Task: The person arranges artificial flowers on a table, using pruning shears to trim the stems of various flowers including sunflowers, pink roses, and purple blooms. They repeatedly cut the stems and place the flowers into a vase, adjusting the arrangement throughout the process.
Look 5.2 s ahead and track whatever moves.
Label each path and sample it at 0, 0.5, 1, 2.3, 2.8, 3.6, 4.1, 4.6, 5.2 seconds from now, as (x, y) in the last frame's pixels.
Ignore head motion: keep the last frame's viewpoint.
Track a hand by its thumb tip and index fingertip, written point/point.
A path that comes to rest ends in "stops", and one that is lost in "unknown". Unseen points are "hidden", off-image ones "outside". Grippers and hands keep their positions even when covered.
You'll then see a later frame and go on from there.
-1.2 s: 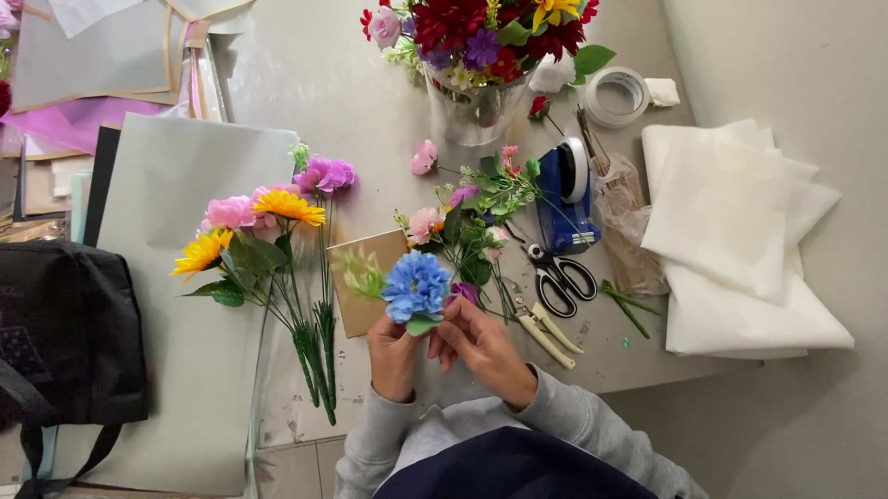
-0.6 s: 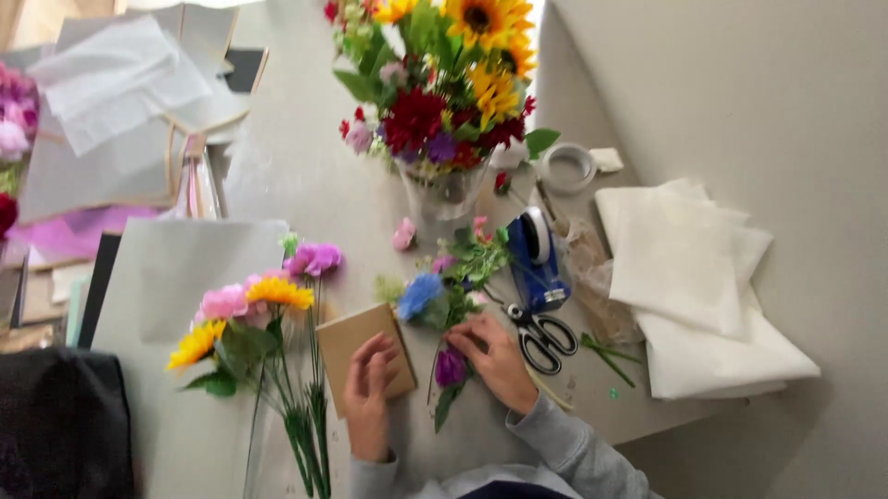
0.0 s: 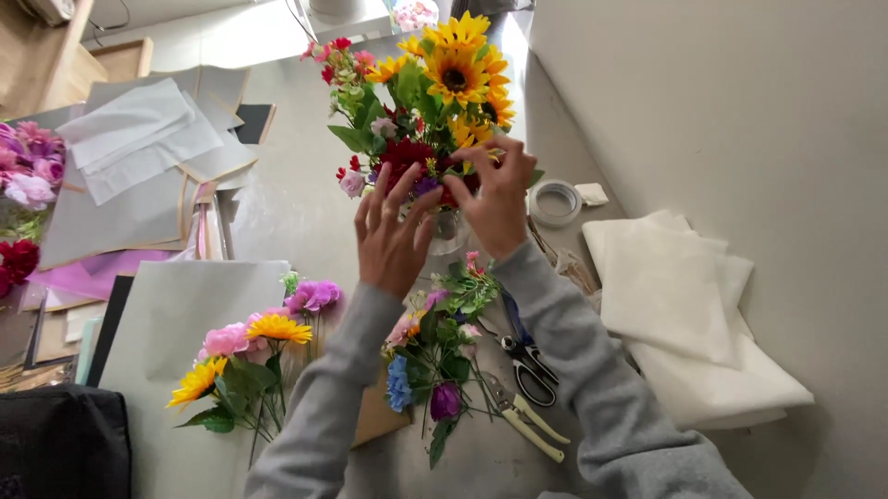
mixed sprig of small purple, pink and white flowers: (427, 186) (427, 186) hidden (412, 204) (443, 93) (430, 219) (478, 161) (431, 192) (413, 219)
purple flower sprig with thin green stem: (344, 209) (344, 209) (344, 209) (344, 209) (344, 209) (344, 209) (344, 209) (330, 191) (188, 212)
left hand: (429, 208)/(436, 188) (386, 193)/(389, 170) (392, 199)/(379, 200) (344, 199)/(351, 204) (386, 196)/(387, 186) (433, 247)/(421, 238) (394, 240)/(383, 227) (369, 164)/(363, 159) (233, 155)/(221, 135)
right hand: (451, 172)/(462, 153) (444, 170)/(453, 162) (416, 190)/(416, 172) (412, 197)/(407, 177) (413, 156)/(417, 157) (444, 258)/(440, 248) (455, 188)/(461, 183) (438, 203)/(442, 190) (386, 226)/(382, 211)

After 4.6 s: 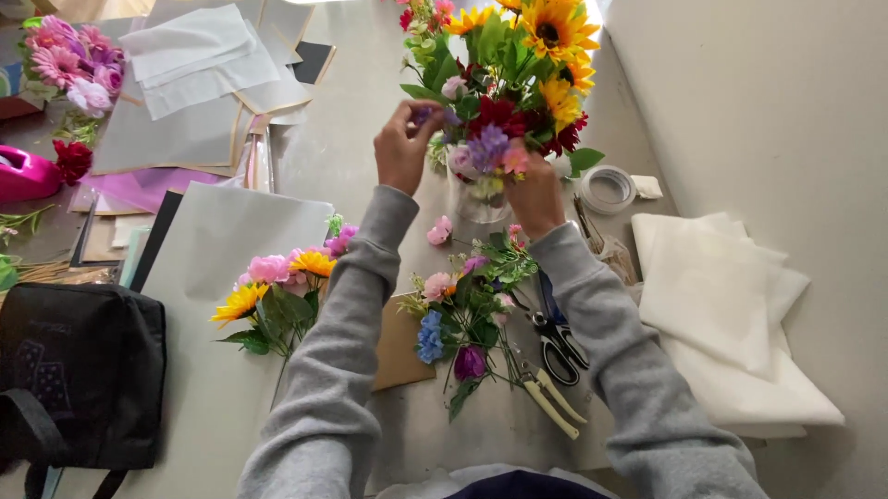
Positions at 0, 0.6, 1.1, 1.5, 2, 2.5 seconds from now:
purple flower sprig with thin green stem: (433, 122) (350, 96) (419, 172) (482, 241) (486, 244) (469, 246)
left hand: (445, 115)/(438, 109) (331, 75)/(324, 52) (346, 186)/(354, 146) (489, 311)/(491, 304) (487, 310)/(490, 313) (466, 306)/(470, 311)
right hand: (498, 168)/(506, 156) (467, 174)/(464, 158) (450, 285)/(444, 276) (486, 326)/(485, 318) (485, 341)/(486, 333) (480, 353)/(479, 354)

